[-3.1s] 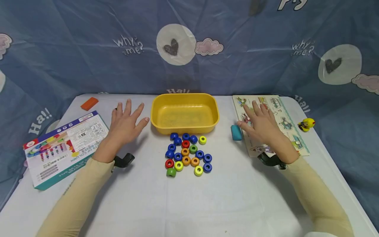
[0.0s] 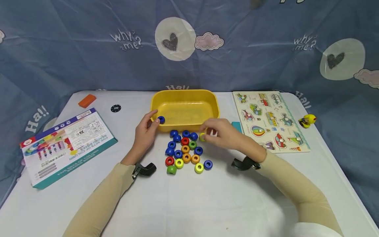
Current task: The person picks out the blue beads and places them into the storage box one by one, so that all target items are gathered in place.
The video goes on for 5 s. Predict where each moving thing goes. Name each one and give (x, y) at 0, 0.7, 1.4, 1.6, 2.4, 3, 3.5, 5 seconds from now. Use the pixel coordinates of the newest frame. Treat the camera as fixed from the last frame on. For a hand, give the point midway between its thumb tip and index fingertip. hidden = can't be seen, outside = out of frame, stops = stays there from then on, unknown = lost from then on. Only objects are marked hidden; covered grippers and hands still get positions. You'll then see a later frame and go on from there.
blue bead: (208, 165) (208, 165) (200, 145) (183, 121) (176, 116) (174, 117) (170, 119) (170, 119)
blue bead: (172, 145) (172, 145) (172, 145) (172, 145) (172, 145) (172, 145) (172, 145) (183, 113)
right hand: (196, 135) (203, 168) (194, 147) (178, 123) (169, 116) (161, 129) (165, 148) (176, 114)

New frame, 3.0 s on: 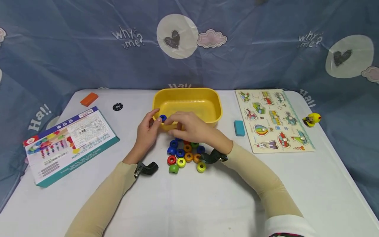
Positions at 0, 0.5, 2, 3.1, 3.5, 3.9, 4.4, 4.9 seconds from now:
blue bead: (174, 144) (174, 144) (185, 112) (177, 119) stops
blue bead: (201, 150) (201, 150) (201, 150) (202, 150) (201, 150) (197, 131) (184, 114) hidden
right hand: (163, 128) (167, 147) (178, 112) (196, 146) (196, 153) (191, 131) (178, 115) (176, 111)

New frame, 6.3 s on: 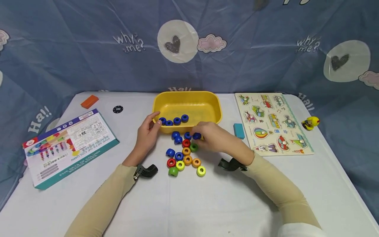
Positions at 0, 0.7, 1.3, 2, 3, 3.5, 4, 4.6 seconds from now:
blue bead: (197, 136) (186, 117) (181, 117) stops
blue bead: (179, 156) (179, 156) (179, 156) (178, 154) (189, 112) (187, 119) stops
blue bead: (171, 153) (171, 153) (171, 153) (171, 153) (171, 153) (171, 153) (171, 153) (170, 144)
right hand: (189, 139) (182, 119) (177, 115) (172, 158) (182, 114) (182, 117) (175, 122) (164, 146)

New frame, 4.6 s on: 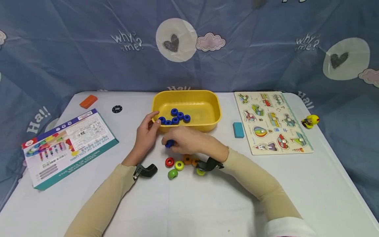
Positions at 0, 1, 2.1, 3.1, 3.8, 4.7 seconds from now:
blue bead: (169, 144) (185, 111) stops
blue bead: (187, 135) (187, 135) (186, 135) (195, 112) hidden (191, 116)
right hand: (164, 145) (183, 112) (182, 140) (189, 114) (180, 113) (171, 142)

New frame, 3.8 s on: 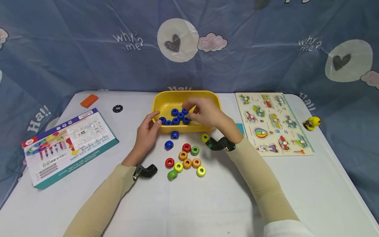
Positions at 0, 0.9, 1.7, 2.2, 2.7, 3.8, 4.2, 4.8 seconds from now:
blue bead: (175, 135) (175, 135) (190, 116) (195, 122) (199, 122) (196, 121) stops
blue bead: (169, 145) (169, 145) (169, 145) (169, 145) (169, 145) (169, 145) (171, 148) (176, 125)
right hand: (181, 113) (171, 142) (183, 118) (192, 120) (192, 117) (177, 121) (163, 150) (170, 127)

